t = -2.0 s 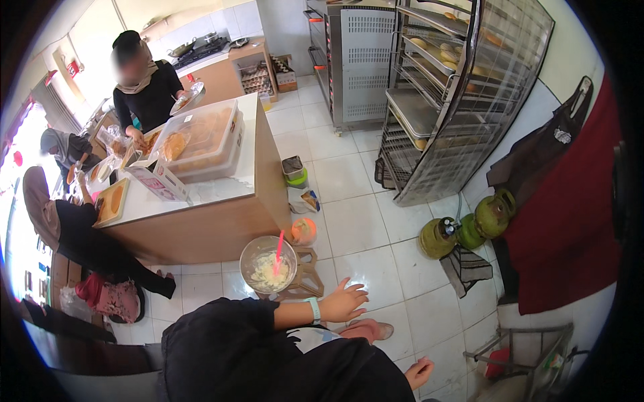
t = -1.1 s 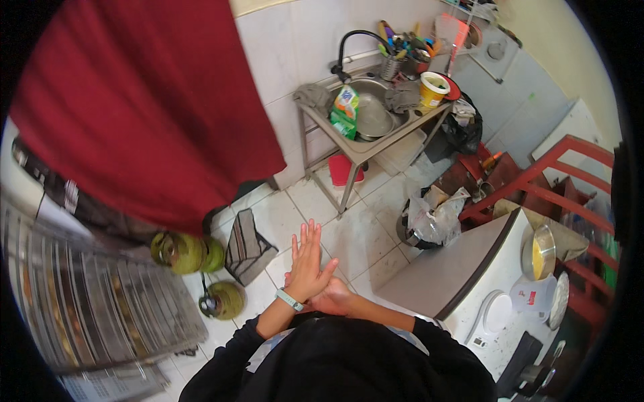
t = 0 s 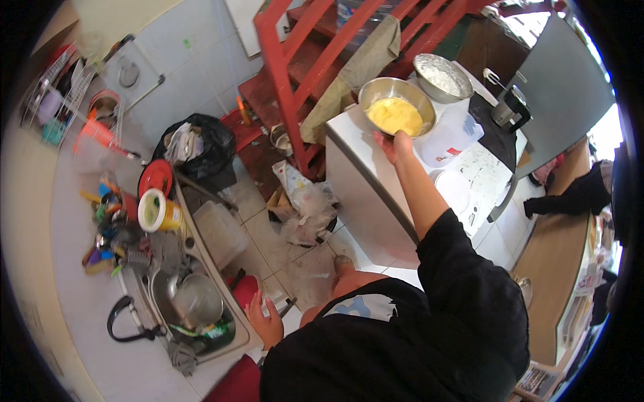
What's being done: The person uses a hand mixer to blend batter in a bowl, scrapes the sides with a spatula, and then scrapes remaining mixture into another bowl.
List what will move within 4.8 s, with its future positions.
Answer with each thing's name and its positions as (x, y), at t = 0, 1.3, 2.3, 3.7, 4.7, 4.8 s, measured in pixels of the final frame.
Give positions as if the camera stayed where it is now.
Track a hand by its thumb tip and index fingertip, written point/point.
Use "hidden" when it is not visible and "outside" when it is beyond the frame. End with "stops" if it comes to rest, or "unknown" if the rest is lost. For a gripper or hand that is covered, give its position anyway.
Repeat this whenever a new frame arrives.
steel bowl of yellow batter: (396, 110) (498, 277) (524, 145) (543, 122) (537, 130) (536, 130)
black and steel hand mixer: (511, 108) (511, 108) (511, 108) (544, 123) (538, 132) (538, 132)
clear plastic bag: hidden hidden (509, 159) (451, 147) stops
metal mixer beater: (491, 77) (491, 77) (491, 77) (529, 128) hidden hidden
left hand: (269, 301)/(260, 293) (489, 280)/(490, 273) (514, 143)/(512, 143) (483, 152)/(473, 149) (492, 159)/(475, 149) (492, 161)/(475, 150)
right hand: (397, 129)/(391, 125) (474, 311)/(472, 298) (517, 177)/(509, 176) (539, 107)/(536, 121) (532, 115)/(534, 125) (531, 116)/(535, 125)

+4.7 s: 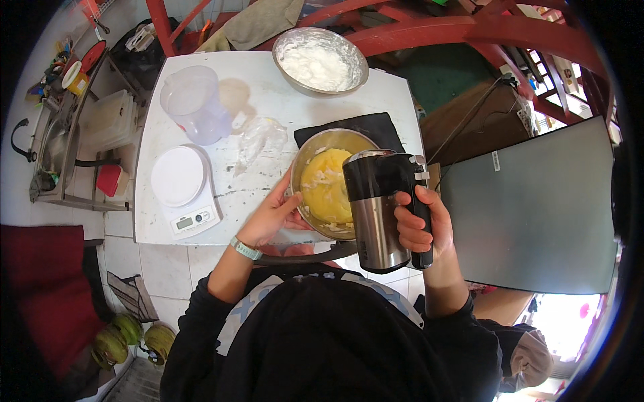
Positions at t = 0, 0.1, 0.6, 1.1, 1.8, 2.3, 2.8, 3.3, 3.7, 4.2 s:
black and steel hand mixer: (383, 208) (383, 208) (384, 208) (379, 212) (395, 207) (389, 208) (374, 218) (362, 215) (370, 214) (363, 189)
right hand: (421, 182)/(408, 199) (419, 184)/(407, 198) (425, 185)/(413, 196) (420, 184)/(410, 195) (438, 178)/(430, 193) (435, 180)/(425, 193) (429, 183)/(417, 197) (422, 175)/(411, 189) (424, 178)/(414, 193) (418, 167)/(405, 181)

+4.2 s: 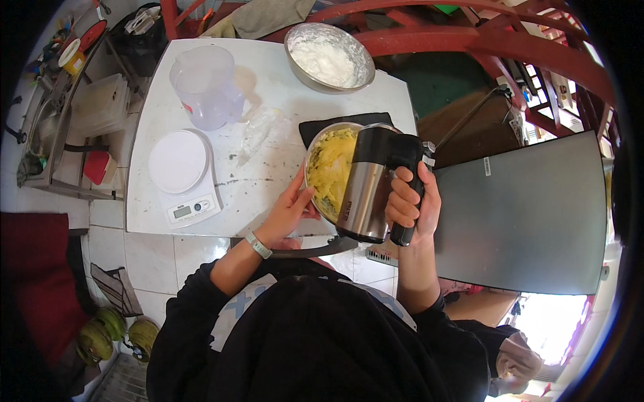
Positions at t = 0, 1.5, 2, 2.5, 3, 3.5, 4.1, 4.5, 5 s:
black and steel hand mixer: (377, 182) (376, 212) (383, 225) (400, 227) (406, 219) (409, 198) (400, 171) (392, 169) (380, 181)
metal mixer beater: hidden hidden (345, 194) (363, 201) hidden hidden (356, 160) (349, 161) (338, 171)
left hand: (311, 189)/(304, 164) (328, 223)/(309, 159) (330, 225)/(311, 165) (329, 222)/(308, 165) (328, 219)/(304, 158) (327, 211)/(305, 156) (329, 211)/(305, 156) (329, 211)/(304, 156) (333, 222)/(306, 155)
right hand: (425, 165)/(415, 177) (426, 194)/(418, 213) (437, 216)/(424, 231) (448, 216)/(438, 229) (452, 202)/(445, 215) (454, 176)/(446, 190) (446, 144)/(439, 157) (440, 139)/(435, 152) (430, 151)/(423, 165)

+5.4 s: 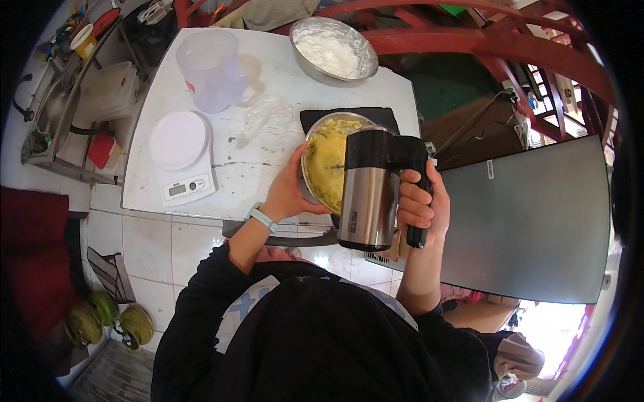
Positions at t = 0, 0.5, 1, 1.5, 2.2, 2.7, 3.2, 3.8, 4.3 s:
black and steel hand mixer: (376, 186) (392, 209) (386, 184) (385, 172) (370, 184) (370, 184) (370, 184) (372, 185) (376, 186)
metal mixer beater: (335, 167) (351, 184) hidden hidden (335, 161) (332, 162) (334, 161) hidden hidden
right hand: (431, 163)/(422, 176) (439, 188)/(428, 204) (434, 159)/(423, 172) (435, 151)/(425, 161) (426, 164)/(416, 177) (424, 164)/(412, 177) (423, 165)/(410, 178) (423, 168)/(410, 180) (426, 169)/(414, 181)

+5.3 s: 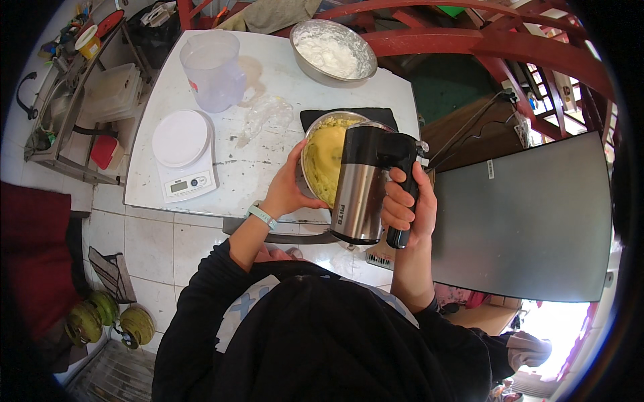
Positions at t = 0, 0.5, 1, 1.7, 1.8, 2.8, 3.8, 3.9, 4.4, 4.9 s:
steel bowl of yellow batter: hidden hidden hidden (342, 163) (343, 163) (337, 162) (352, 155) (353, 160) (344, 156) (346, 158)
black and steel hand mixer: (367, 182) (370, 184) (374, 188) (391, 180) (389, 176) (387, 210) (373, 197) (395, 211) (373, 193) (390, 191)
right hand: (418, 164)/(404, 176) (420, 167)/(407, 178) (423, 170)/(410, 181) (434, 160)/(421, 171) (433, 159)/(421, 170) (429, 188)/(422, 209) (409, 182)/(405, 203) (426, 194)/(422, 216) (418, 174)/(412, 196) (431, 172)/(422, 188)

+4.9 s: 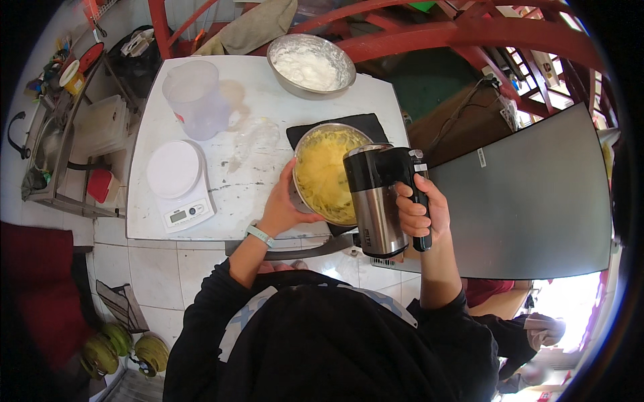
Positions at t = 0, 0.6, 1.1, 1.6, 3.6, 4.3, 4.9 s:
steel bowl of yellow batter: (334, 174) (336, 174) (338, 174) (340, 173) (353, 169) stops
black and steel hand mixer: (381, 198) (379, 189) (388, 159) (391, 153) hidden hidden (130, 22)
metal mixer beater: hidden hidden (345, 159) (346, 157) (277, 164) (124, 58) (126, 51)
left hand: (323, 219)/(294, 158) (322, 219)/(294, 160) (324, 220)/(296, 160) (324, 222)/(295, 161) (91, 268)/(89, 265) (25, 117)/(25, 118) (36, 89)/(35, 89)
right hand: (419, 174)/(412, 191) (395, 207)/(399, 212) (420, 161)/(424, 146) (422, 149)/(424, 135) (352, 140)/(371, 135) (130, 65)/(137, 54) (117, 78)/(112, 68)

